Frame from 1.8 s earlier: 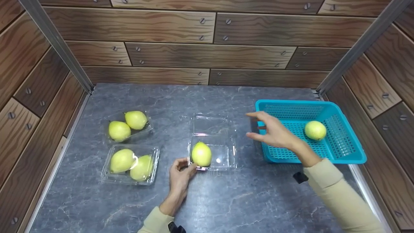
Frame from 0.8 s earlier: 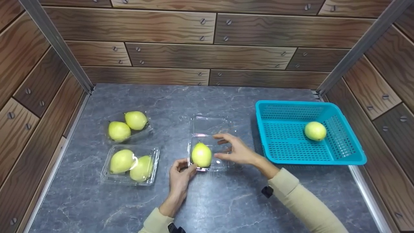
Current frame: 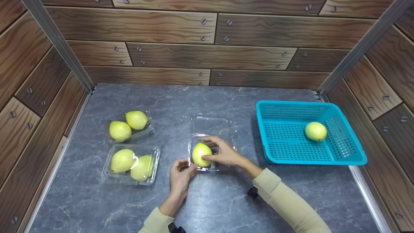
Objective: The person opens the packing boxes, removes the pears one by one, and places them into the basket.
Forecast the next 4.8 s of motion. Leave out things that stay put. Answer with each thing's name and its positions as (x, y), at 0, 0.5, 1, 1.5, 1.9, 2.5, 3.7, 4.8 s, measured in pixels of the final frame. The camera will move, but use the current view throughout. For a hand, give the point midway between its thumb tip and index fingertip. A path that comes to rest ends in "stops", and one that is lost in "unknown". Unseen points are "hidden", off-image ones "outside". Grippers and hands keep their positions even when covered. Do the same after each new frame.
yellow-green pear: (202, 155) (201, 155) (201, 155) (205, 153) (213, 151) (233, 151) (305, 133) (329, 144)
right hand: (207, 151) (205, 154) (205, 154) (208, 152) (216, 151) (235, 151) (303, 133) (326, 141)

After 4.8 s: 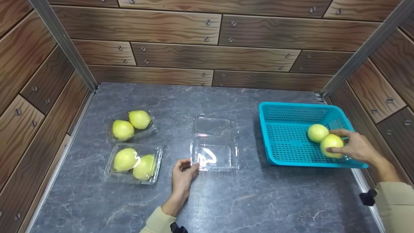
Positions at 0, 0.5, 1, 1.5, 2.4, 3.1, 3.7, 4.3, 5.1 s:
yellow-green pear: (332, 146) (330, 151) (329, 152) stops
right hand: (329, 143) (328, 148) (327, 150) (327, 150) (327, 140) (305, 132) (275, 140) (242, 156) (221, 167)

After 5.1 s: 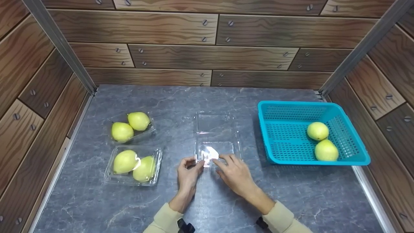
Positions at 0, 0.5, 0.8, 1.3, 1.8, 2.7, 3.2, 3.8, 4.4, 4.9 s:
open clear plastic clamshell box: (217, 139) (218, 138) (218, 138) (218, 138) (219, 135) (225, 127) (229, 121) (231, 115) (233, 111) (234, 109)
left hand: (207, 161) (204, 159) (199, 153) (201, 151) (205, 150) (214, 141) (218, 135) (222, 129) (224, 123) (226, 120)
right hand: (221, 167) (222, 167) (223, 167) (224, 166) (225, 162) (235, 152) (238, 146) (241, 140) (242, 134) (244, 130)

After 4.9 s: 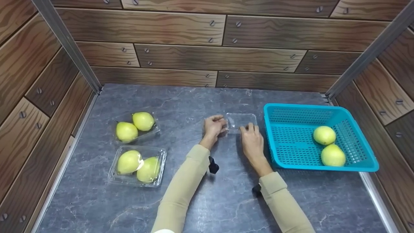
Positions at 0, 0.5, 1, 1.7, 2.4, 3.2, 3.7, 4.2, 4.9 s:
closed clear plastic box with two pears: (137, 166) (137, 166) (137, 166) (137, 166) (137, 166) (137, 166) (138, 166) (139, 166) (146, 166)
left hand: (230, 122) (230, 120) (228, 119) (218, 128) (194, 153) (154, 169) (154, 173) (153, 173) (161, 173)
right hand: (249, 133) (248, 131) (248, 132) (250, 143) (270, 153) (280, 160) stops

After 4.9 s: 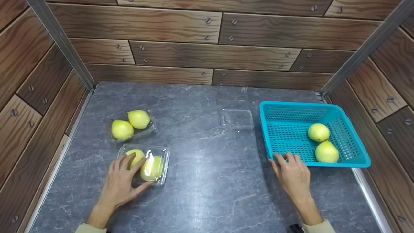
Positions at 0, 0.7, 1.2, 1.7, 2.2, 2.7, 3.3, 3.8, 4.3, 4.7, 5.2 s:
closed clear plastic box with two pears: (142, 164) (153, 165) (159, 165) (167, 164) (175, 164) (183, 163) (192, 164) (200, 163) (206, 161) stops
left hand: (157, 171) (167, 172) (174, 172) (182, 171) (190, 170) (197, 170) (206, 170) (212, 169) (217, 168) (217, 168) (210, 165)

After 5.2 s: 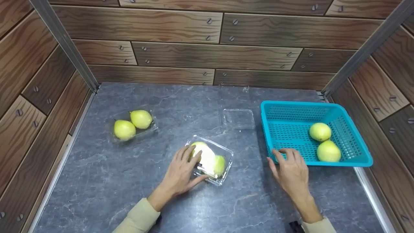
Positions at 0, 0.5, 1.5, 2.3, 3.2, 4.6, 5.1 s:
left hand: (211, 165) (193, 164) (187, 166) (192, 165) (193, 158) (196, 166) (200, 169)
right hand: (274, 156) (254, 161) (230, 173) (226, 177) (223, 178) (234, 173) (233, 175)

